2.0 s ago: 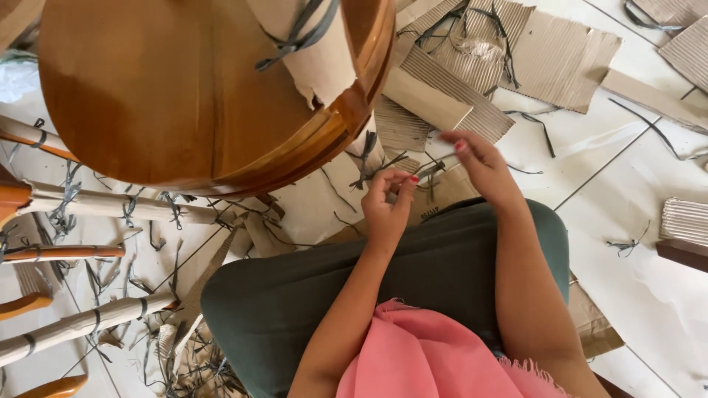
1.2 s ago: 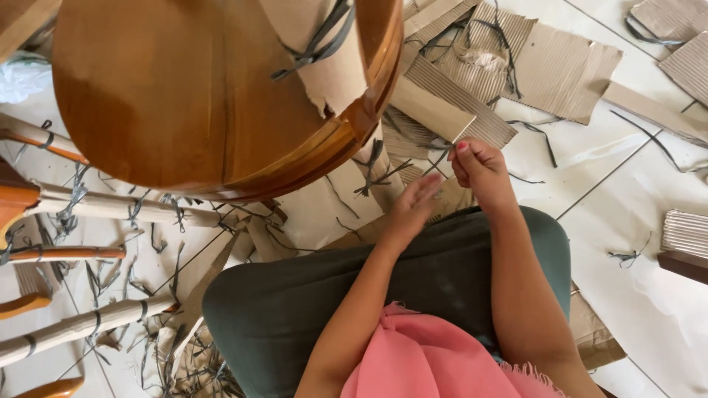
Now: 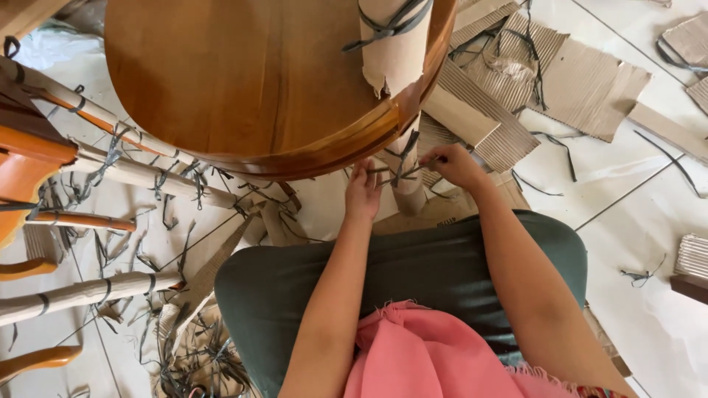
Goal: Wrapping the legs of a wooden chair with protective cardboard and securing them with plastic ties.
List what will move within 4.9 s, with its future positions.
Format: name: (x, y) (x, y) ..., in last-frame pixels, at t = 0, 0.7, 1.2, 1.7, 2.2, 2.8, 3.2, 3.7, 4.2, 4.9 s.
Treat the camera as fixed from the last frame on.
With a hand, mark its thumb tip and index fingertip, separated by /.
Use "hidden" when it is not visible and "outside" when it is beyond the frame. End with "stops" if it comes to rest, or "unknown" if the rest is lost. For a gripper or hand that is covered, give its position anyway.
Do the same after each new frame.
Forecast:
dark plastic tie: (398, 172) (414, 209) (414, 210) (412, 206) (411, 208) (413, 206) (410, 208) (408, 211) (410, 207) (408, 199)
left hand: (362, 168)/(361, 159) (408, 222)/(409, 222) (414, 207)/(423, 204) (412, 212)/(412, 200) (404, 204)/(393, 195) (403, 209)/(402, 197) (403, 220)/(406, 204) (402, 214)/(393, 200) (385, 212)/(395, 205) (387, 208)/(391, 203)
right hand: (428, 167)/(422, 164) (430, 216)/(429, 214) (419, 226)/(418, 226) (418, 210)/(419, 207) (417, 216)/(416, 214) (416, 207)/(414, 203) (412, 209)/(412, 207) (409, 201)/(412, 208) (431, 206)/(427, 214) (431, 187)/(427, 190)

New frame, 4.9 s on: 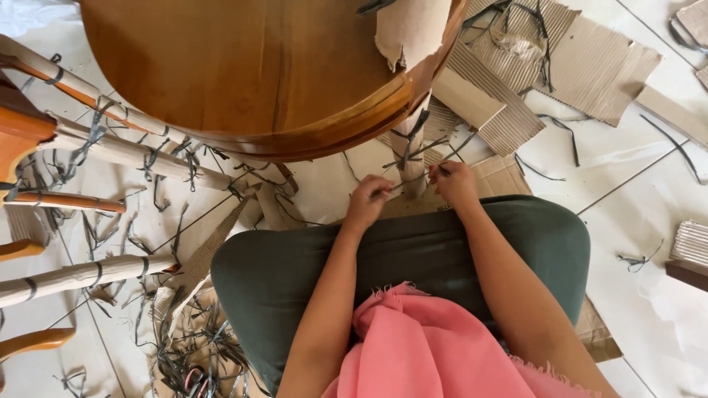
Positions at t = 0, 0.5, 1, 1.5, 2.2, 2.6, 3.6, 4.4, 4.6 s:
left hand: (387, 191)/(392, 186) (415, 189)/(415, 181) (407, 189)/(419, 185) (395, 178)/(397, 177) (406, 196)/(384, 167) (404, 193)/(377, 166) (403, 194)/(375, 166) (397, 187)/(376, 175) (387, 184)/(376, 181)
right hand: (433, 170)/(429, 173) (432, 182)/(436, 182) (426, 196)/(422, 181) (419, 186)/(410, 190) (412, 192)/(409, 192) (412, 190)/(408, 190) (410, 195)/(407, 193) (413, 193)/(406, 191) (426, 186)/(422, 187)

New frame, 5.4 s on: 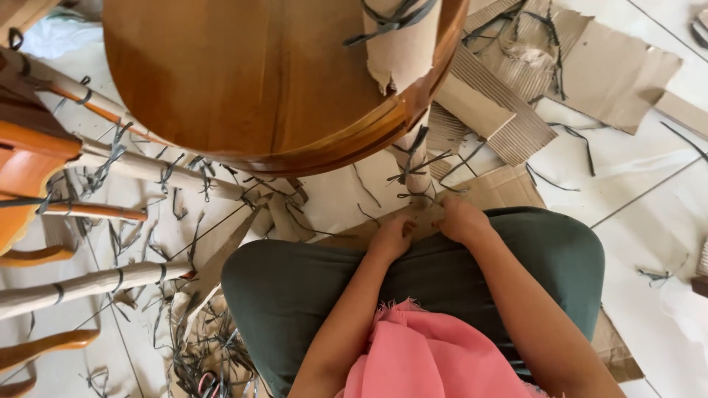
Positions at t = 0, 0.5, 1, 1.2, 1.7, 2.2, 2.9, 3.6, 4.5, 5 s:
round wooden chair: (282, 48) (302, 35) (306, 10) outside outside outside (296, 1) (288, 9) outside outside
folded cardboard strip: (475, 106) (475, 106) (475, 106) (475, 106) (475, 106) (475, 106) (475, 106) (475, 106) (475, 106) (488, 135)
left hand: (410, 232)/(411, 221) (334, 212)/(339, 205) (271, 179)/(238, 169) (271, 170)/(238, 157) (277, 154)/(243, 139) (261, 135)/(216, 114) (362, 187)/(347, 212) (345, 191)/(338, 197) (323, 168)/(304, 145) (506, 138)/(461, 102)
right hand: (433, 227)/(441, 206) (399, 182)/(410, 163) (403, 182)/(416, 167) (408, 186)/(422, 172) (390, 194)/(407, 182) (372, 186)/(391, 175) (346, 195)/(354, 182) (435, 57)/(439, 44) (474, 121)/(492, 101) (481, 156)/(483, 154)

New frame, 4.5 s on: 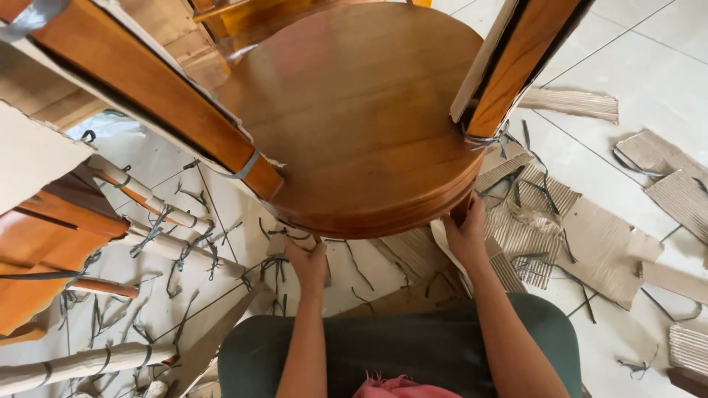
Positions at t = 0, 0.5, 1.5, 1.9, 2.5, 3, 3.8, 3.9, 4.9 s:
round wooden chair: (348, 116) (326, 123) (310, 119) (300, 125) (300, 136) (309, 134) stops
folded cardboard strip: (446, 243) (455, 247) (464, 252) (514, 222) (420, 231) (406, 229) (399, 230) (396, 240) (409, 255)
left hand: (320, 246)/(305, 225) (472, 226)/(435, 197) (452, 219)/(434, 203) (436, 230)/(420, 217) (418, 256)/(410, 228) (396, 269)/(402, 256) (390, 241)/(388, 245) (382, 246)/(378, 253) (393, 265)/(380, 263)
right hand: (447, 212)/(459, 197) (456, 240)/(457, 239) (486, 265)/(484, 256) (536, 262)/(535, 225) (407, 281)/(436, 225) (386, 266)/(423, 225) (395, 267)/(434, 225) (411, 273)/(419, 260) (412, 237)/(405, 237)

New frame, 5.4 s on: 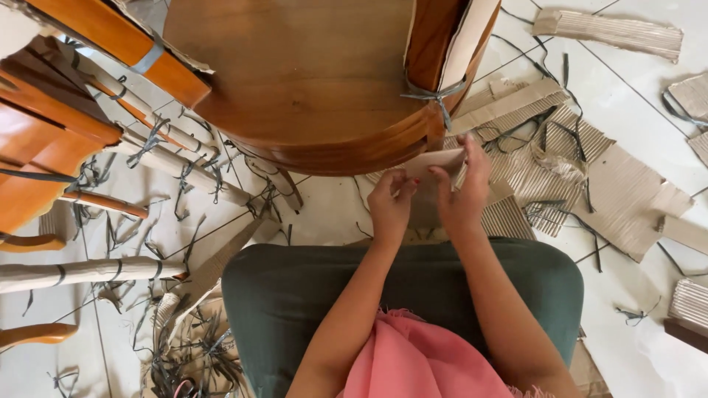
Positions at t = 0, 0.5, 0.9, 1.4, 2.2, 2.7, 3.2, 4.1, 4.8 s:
folded cardboard strip: (431, 177) (443, 178) (468, 176) stops
bunch of dark plastic ties: hidden hidden hidden (199, 331) (223, 344) (178, 338) (299, 213) (376, 181) (376, 181)
left hand: (410, 180)/(408, 176) (405, 195)/(386, 173) (335, 256)/(345, 258) (242, 324)/(239, 320) (248, 337)/(248, 334) (183, 349)/(163, 344) (287, 234)/(287, 223) (470, 169)/(465, 176) (466, 170)/(458, 177)
right hand: (430, 165)/(470, 135) (405, 188)/(477, 156) (356, 259)/(375, 229) (269, 308)/(266, 302) (251, 332)/(240, 321) (221, 304)/(220, 299) (340, 208)/(335, 215) (516, 173)/(505, 178) (497, 193)/(507, 200)

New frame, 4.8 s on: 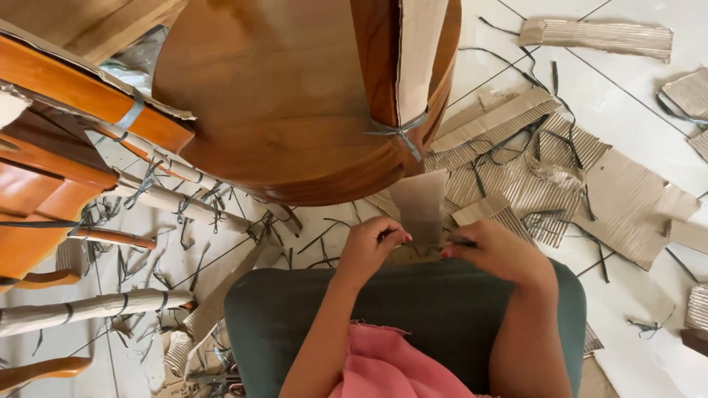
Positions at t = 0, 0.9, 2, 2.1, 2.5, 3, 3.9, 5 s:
folded cardboard strip: (420, 207) (418, 191) (417, 191) (417, 190) (412, 183) (415, 185) stops
dark plastic tie: (427, 244) (419, 206) (408, 188) (408, 186) (405, 199) (424, 200) (433, 200) (410, 194)
left hand: (410, 231)/(406, 236) (414, 202)/(400, 210) (394, 181)/(389, 190) (385, 188)/(377, 176) (394, 202)/(407, 201) (411, 192)/(423, 186) (413, 197)/(429, 187) (405, 194)/(407, 180)
right hand: (443, 252)/(455, 257) (444, 180)/(442, 168) (399, 187)/(408, 169) (398, 185)/(409, 165) (398, 179)/(431, 155) (434, 195)/(429, 177) (435, 199)/(436, 186) (425, 203)/(419, 206)

